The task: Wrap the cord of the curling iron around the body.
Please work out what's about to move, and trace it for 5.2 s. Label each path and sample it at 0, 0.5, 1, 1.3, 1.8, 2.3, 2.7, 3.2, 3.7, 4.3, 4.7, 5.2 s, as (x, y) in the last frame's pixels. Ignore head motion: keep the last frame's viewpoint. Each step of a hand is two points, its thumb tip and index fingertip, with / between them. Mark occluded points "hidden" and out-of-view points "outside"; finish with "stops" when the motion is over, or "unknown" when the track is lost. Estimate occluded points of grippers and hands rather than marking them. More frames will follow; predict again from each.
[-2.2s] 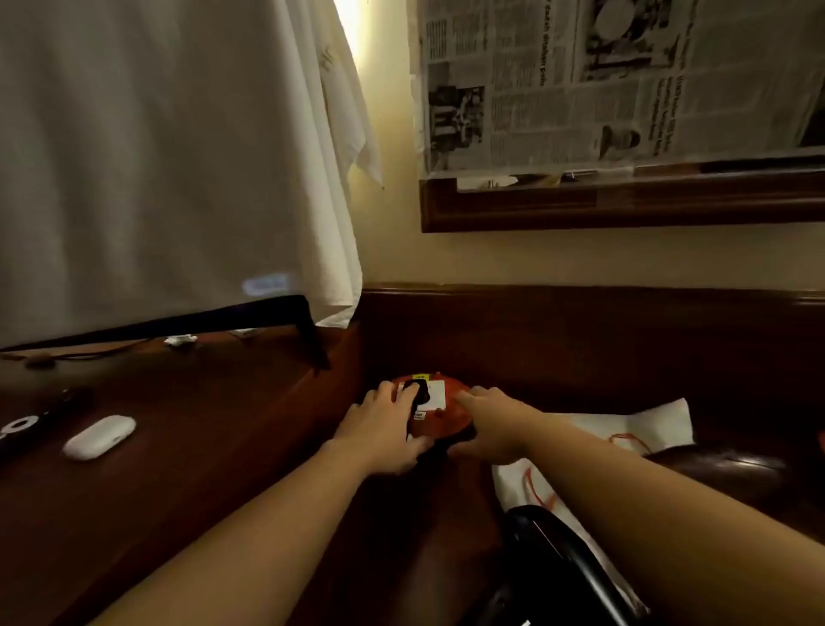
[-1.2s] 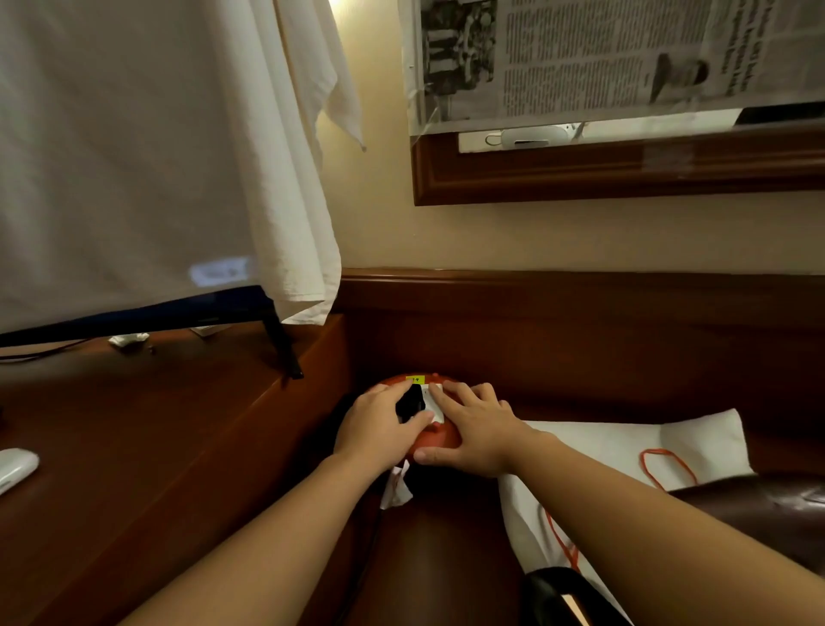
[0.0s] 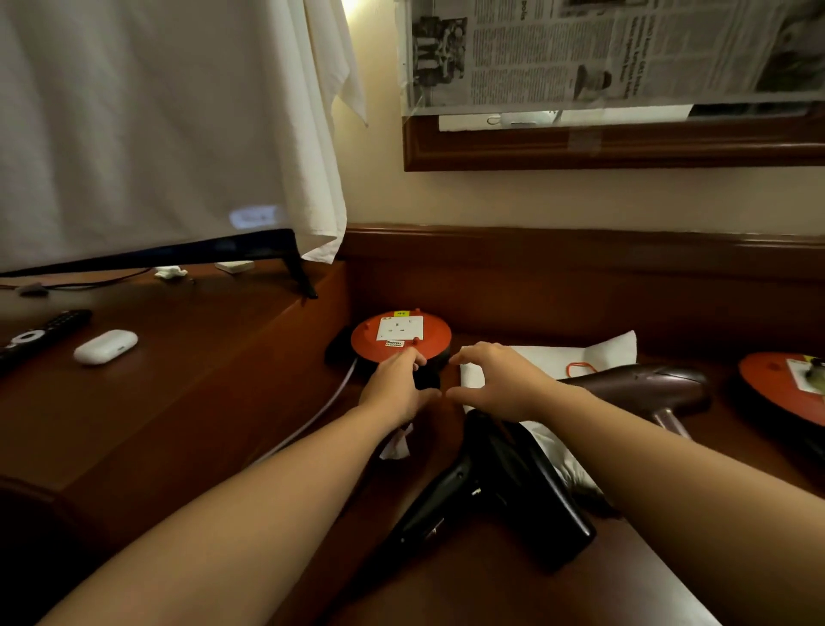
black hair dryer with cord: (503, 471) (496, 454) (494, 487) (468, 462) (462, 456) (419, 388) (404, 349) (399, 346) (382, 360) (398, 360) (373, 369) (372, 370)
left hand: (442, 392)/(426, 367) (394, 448)/(384, 436) (375, 446)/(374, 472) (413, 453)/(422, 410) (428, 485)/(444, 410) (423, 416)/(404, 394) (411, 357)/(367, 354) (414, 357)/(374, 364) (385, 389)/(364, 381) (380, 357)/(386, 371) (339, 340)/(363, 354) (363, 335)/(343, 353)
right hand: (445, 392)/(450, 360) (411, 528)/(395, 465) (409, 493)/(400, 457) (454, 414)/(437, 395) (476, 351)/(451, 320) (432, 336)/(435, 359) (314, 491)/(332, 488) (319, 487)/(325, 495) (416, 381)/(407, 382) (424, 360)/(404, 351) (426, 367)/(404, 363) (415, 383)/(397, 384)

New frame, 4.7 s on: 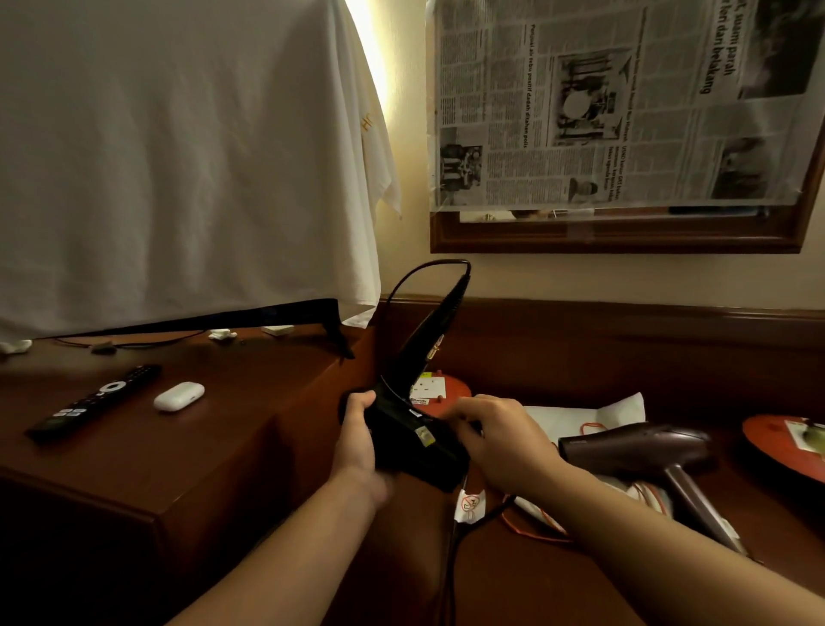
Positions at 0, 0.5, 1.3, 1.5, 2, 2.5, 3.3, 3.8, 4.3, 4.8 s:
black hair dryer with cord: (402, 423) (400, 425) (402, 433) (399, 439) (394, 419) (379, 397) (384, 408) (372, 377) (366, 368) (361, 384)
left hand: (383, 391)/(401, 406) (408, 386)/(383, 405) (419, 422)/(400, 407) (425, 438)/(409, 404) (427, 404)/(400, 375) (409, 378)/(373, 345) (410, 401)/(403, 370) (409, 352)/(372, 314) (389, 345)/(381, 334) (392, 363)/(359, 330)
right hand: (458, 416)/(438, 412) (449, 430)/(432, 431) (472, 428)/(478, 448) (484, 398)/(503, 400) (473, 364)/(478, 380) (475, 378)/(476, 398) (474, 412)/(489, 425) (473, 360)/(460, 374) (462, 392)/(474, 424) (466, 377)/(465, 400)

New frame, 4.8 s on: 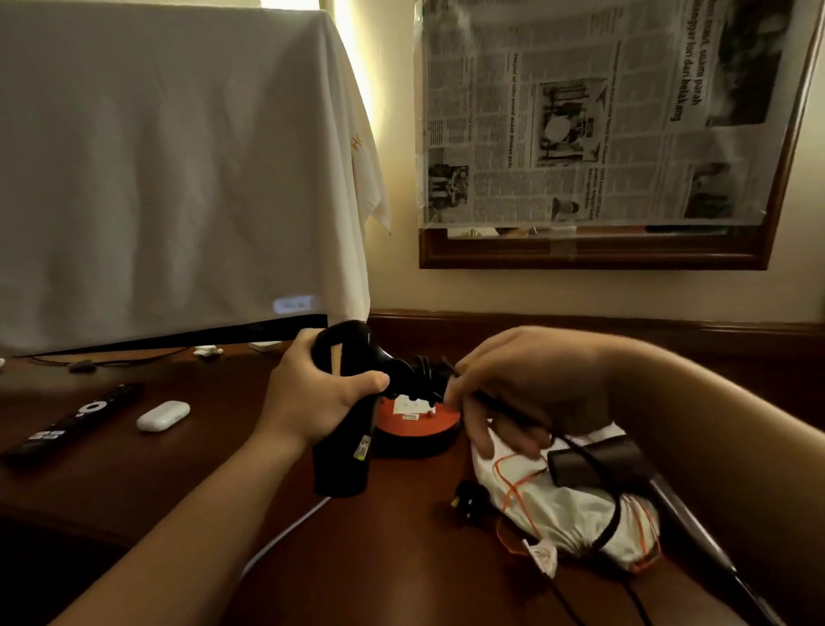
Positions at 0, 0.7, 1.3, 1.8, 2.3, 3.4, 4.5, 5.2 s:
black hair dryer with cord: (355, 400) (356, 406) (358, 390) (324, 393) (315, 342) (320, 367) (310, 330) (355, 403)
left hand: (385, 378)/(351, 345) (389, 398)/(370, 341) (373, 368)/(373, 348) (350, 376)/(347, 341) (334, 314)/(325, 307) (330, 344)/(339, 325) (325, 296)/(308, 297) (391, 390)/(381, 343)
right hand: (459, 391)/(458, 414) (476, 393)/(503, 409) (445, 454)/(444, 476) (468, 375)/(486, 395) (436, 410)/(435, 442) (417, 406)/(426, 451) (408, 339)/(414, 372) (444, 310)/(490, 322)

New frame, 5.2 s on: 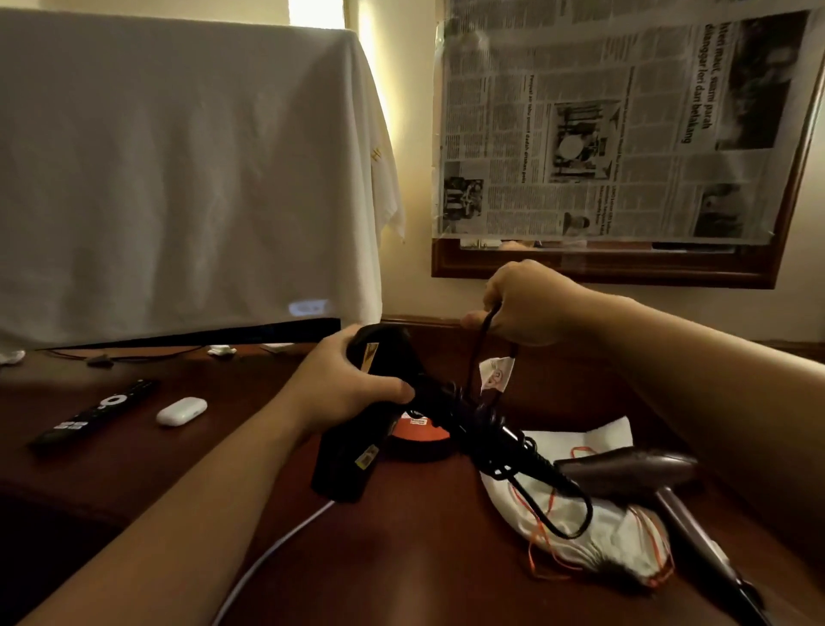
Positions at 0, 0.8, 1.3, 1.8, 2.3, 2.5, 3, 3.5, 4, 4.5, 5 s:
black hair dryer with cord: (374, 407) (345, 345) (371, 355) (402, 410) (402, 414) (398, 410) (403, 427) (383, 498) (377, 520) (378, 515) (432, 524)
left hand: (410, 395)/(400, 350) (359, 316)/(337, 314) (392, 334)/(387, 326) (430, 408)/(416, 371) (423, 389)/(410, 388) (421, 380)/(407, 377) (427, 395)/(406, 396) (409, 456)/(362, 447) (405, 495)/(366, 497) (404, 486)/(355, 485) (480, 467)/(456, 435)
right hand: (462, 320)/(506, 333) (449, 372)/(436, 390) (466, 375)/(457, 393) (453, 319)/(458, 302) (445, 383)/(421, 389) (439, 338)/(433, 333) (427, 449)/(453, 396) (411, 518)/(429, 468) (399, 511)/(426, 489) (395, 522)/(422, 492) (502, 511)/(515, 477)

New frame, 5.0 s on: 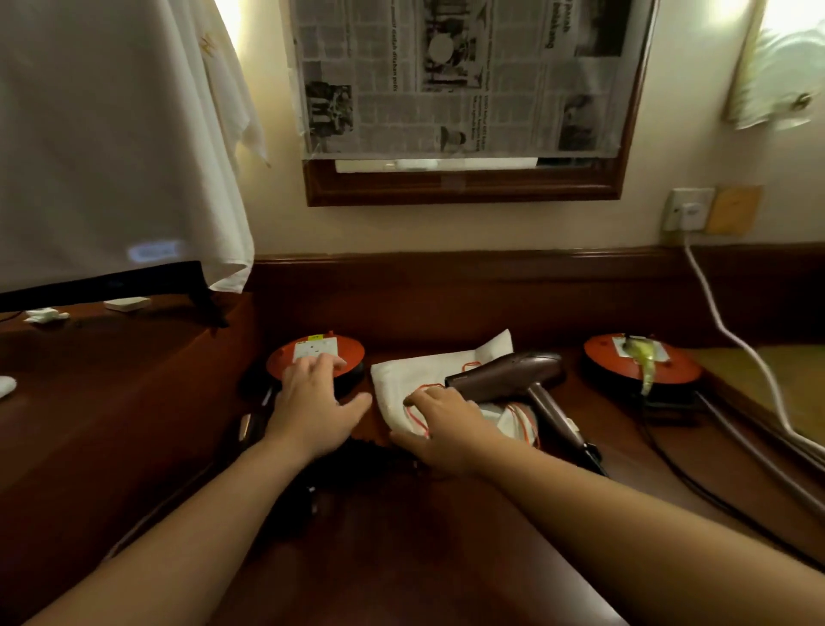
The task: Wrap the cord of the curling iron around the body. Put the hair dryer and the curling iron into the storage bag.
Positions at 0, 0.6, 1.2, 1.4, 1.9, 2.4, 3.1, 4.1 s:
brown metallic hair dryer with cord: (518, 377) (518, 377) (518, 377) (518, 377) (518, 377) (518, 377) (518, 379) (445, 292)
left hand: (367, 393)/(343, 366) (575, 433)/(561, 404) (665, 381)/(632, 333) (669, 385)/(630, 334) (656, 396)/(629, 344) (633, 382)/(627, 342) (540, 389)/(518, 368) (467, 282)/(406, 277)
right hand: (390, 429)/(406, 396) (587, 416)/(599, 410) (640, 348)/(654, 333) (637, 345)/(650, 331) (624, 340)/(646, 342) (640, 327)/(653, 320) (600, 397)/(611, 381) (666, 379)/(668, 405)

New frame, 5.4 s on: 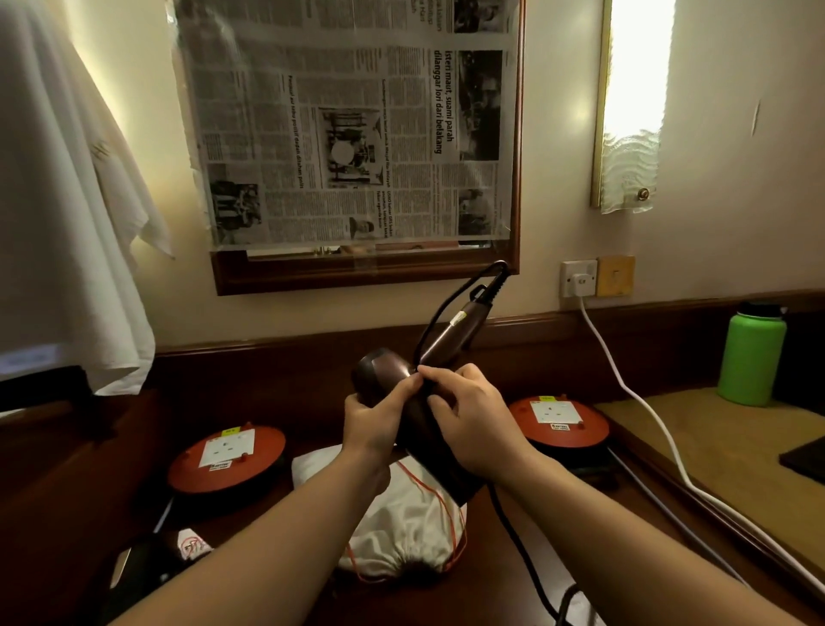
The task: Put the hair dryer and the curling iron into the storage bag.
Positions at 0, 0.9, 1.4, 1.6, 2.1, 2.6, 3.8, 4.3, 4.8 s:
brown metallic hair dryer with cord: (412, 403) (380, 388) (383, 438) (380, 437) (372, 392) (361, 431) (359, 427) (362, 423) (351, 392)
left hand: (422, 381)/(386, 390) (393, 365)/(360, 363) (420, 435)/(396, 394) (425, 430)/(378, 381) (405, 378)/(370, 368) (401, 424)/(380, 385) (395, 418)/(381, 377) (407, 415)/(367, 361) (392, 378)/(338, 343)
right hand: (433, 385)/(422, 356) (468, 418)/(499, 454) (474, 384)/(490, 390) (458, 379)/(466, 394) (414, 427)/(433, 466) (456, 391)/(473, 393) (476, 414)/(485, 417) (461, 394)/(476, 409) (430, 441)/(428, 452)

